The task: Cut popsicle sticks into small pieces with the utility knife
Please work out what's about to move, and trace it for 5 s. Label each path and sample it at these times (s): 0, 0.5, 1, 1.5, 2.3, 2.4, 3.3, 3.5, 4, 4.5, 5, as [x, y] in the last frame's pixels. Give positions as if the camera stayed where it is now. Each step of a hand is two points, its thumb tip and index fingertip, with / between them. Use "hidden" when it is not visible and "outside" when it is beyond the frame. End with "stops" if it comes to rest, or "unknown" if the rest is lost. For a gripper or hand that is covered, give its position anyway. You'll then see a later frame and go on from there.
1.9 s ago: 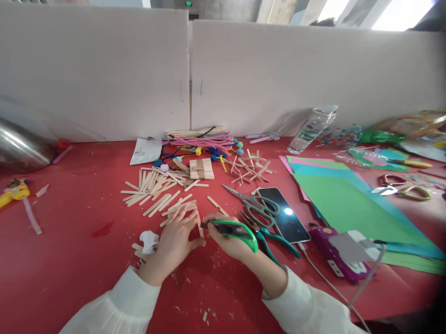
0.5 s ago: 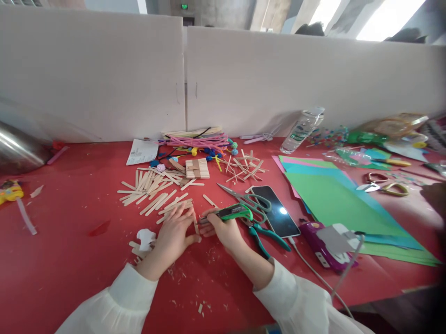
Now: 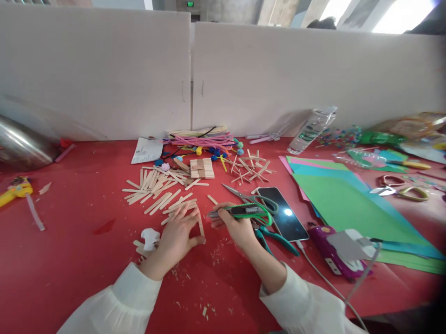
green utility knife: [241, 212] [223, 235] [209, 242] [209, 242] [209, 242] [210, 242] [225, 223] [230, 224] [234, 222] [227, 233] [219, 228]
wooden popsicle stick: [201, 225] [201, 228] [197, 214] [197, 213] [196, 227] [194, 227] [198, 228] stops
left hand: [201, 237]/[202, 214] [195, 225]/[200, 227] [193, 215]/[195, 219] [189, 212]/[189, 211] [192, 228]/[196, 213] [191, 225]/[192, 212] [200, 236]/[198, 214] [201, 236]/[198, 214] [203, 240]/[200, 214] stops
right hand: [217, 209]/[215, 210] [219, 218]/[206, 209] [200, 227]/[203, 230] [204, 221]/[203, 224] [210, 219]/[205, 209] [206, 224]/[205, 211] [225, 206]/[212, 194] [230, 211]/[214, 197] [212, 218]/[211, 216] [209, 227]/[207, 229] [205, 228]/[205, 229]

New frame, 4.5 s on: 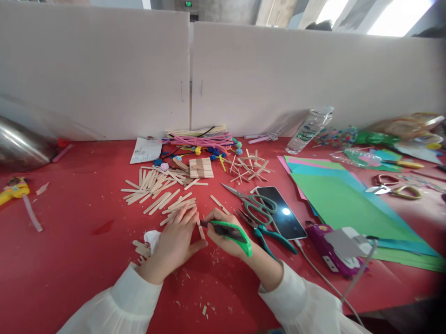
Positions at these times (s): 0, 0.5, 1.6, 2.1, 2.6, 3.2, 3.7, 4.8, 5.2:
green utility knife: [227, 232] [219, 227] [235, 214] [229, 232] [228, 231] [228, 235] [222, 234] [233, 216] [242, 226]
wooden popsicle stick: [201, 228] [200, 228] [200, 228] [200, 228] [200, 228] [200, 228] [200, 228] [199, 223] [199, 215]
left hand: [203, 240]/[200, 215] [203, 239]/[201, 215] [204, 242]/[201, 214] [204, 239]/[199, 214] [204, 238]/[200, 214] [203, 239]/[199, 214] [202, 238]/[202, 215] [203, 234]/[197, 202] [206, 224]/[205, 219]
right hand: [209, 226]/[207, 228] [205, 227]/[205, 228] [214, 216]/[215, 216] [211, 229]/[204, 227] [211, 228]/[205, 227] [210, 228]/[204, 226] [207, 231]/[203, 230] [217, 216]/[216, 213] [220, 217]/[217, 214]

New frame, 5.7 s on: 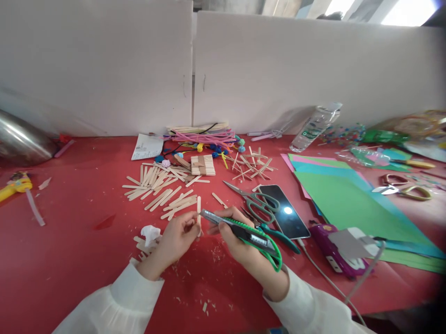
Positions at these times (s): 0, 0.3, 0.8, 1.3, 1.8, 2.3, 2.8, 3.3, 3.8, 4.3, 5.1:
green utility knife: [244, 234] [242, 217] [240, 215] [243, 230] [244, 232] [245, 228] [243, 224] [242, 221] [242, 234] [243, 231] [257, 212]
right hand: [219, 222]/[216, 219] [223, 212]/[221, 208] [224, 210]/[221, 206] [218, 219]/[215, 216] [219, 220]/[216, 216] [221, 217]/[218, 216] [222, 214]/[220, 212] [221, 212]/[218, 209] [216, 222]/[213, 216] [219, 219]/[217, 216] [238, 204]/[232, 206]

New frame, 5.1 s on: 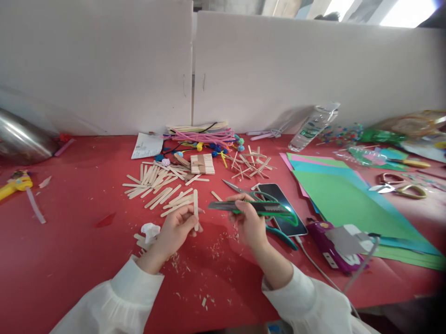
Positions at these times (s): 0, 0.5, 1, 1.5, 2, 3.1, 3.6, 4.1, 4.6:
green utility knife: [255, 209] [242, 209] [227, 221] [218, 224] [214, 226] [214, 235] [215, 234] [239, 201] [239, 205]
wooden popsicle stick: [196, 210] [209, 223] [208, 236] [210, 238] [209, 243] [207, 232] [207, 235] [217, 218] [212, 224]
left hand: [200, 216]/[201, 218] [209, 230]/[205, 239] [211, 234]/[205, 240] [205, 237]/[204, 244] [202, 237]/[203, 241] [204, 235]/[199, 238] [205, 237]/[201, 239] [205, 240]/[205, 242] [206, 225]/[200, 233]
right hand: [236, 201]/[230, 204] [218, 205]/[221, 217] [212, 218]/[222, 226] [211, 225]/[221, 229] [212, 227]/[220, 230] [211, 227]/[215, 231] [211, 228]/[209, 230] [222, 204]/[229, 212] [217, 204]/[219, 211]

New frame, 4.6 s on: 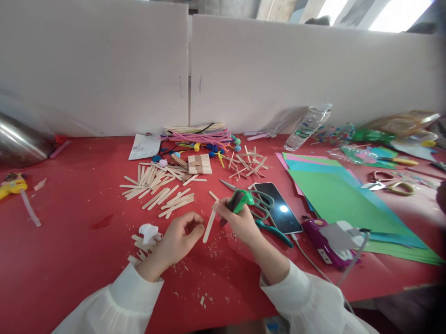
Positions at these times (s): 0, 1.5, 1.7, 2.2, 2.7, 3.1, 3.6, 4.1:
green utility knife: [236, 204] [236, 213] [234, 217] [228, 225] [229, 225] [228, 225] [227, 228] [227, 228]
wooden popsicle stick: [210, 224] [199, 230] [199, 231] [201, 227] stops
left hand: [203, 225]/[198, 233] [191, 224]/[197, 228] [195, 228]/[198, 224] [205, 237]/[202, 215] stops
right hand: [215, 204]/[217, 210] [213, 208]/[215, 217] [211, 211]/[212, 220] [208, 220]/[207, 222] [210, 219]/[206, 224] [210, 220]/[205, 225] stops

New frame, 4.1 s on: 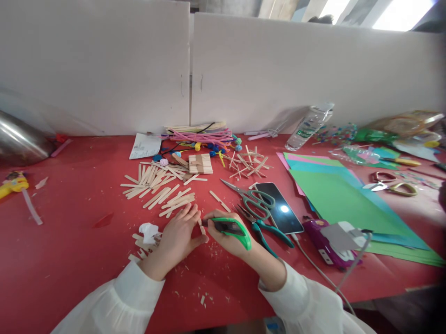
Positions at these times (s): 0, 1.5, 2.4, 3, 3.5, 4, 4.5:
green utility knife: [227, 228] [232, 221] [234, 221] [231, 227] [231, 230] [230, 230] [234, 233]
right hand: [210, 223]/[204, 226] [210, 215]/[208, 220] [219, 220]/[216, 206] [242, 232]/[229, 222] [238, 233]/[227, 223] [246, 238]/[224, 226] [241, 237]/[223, 226]

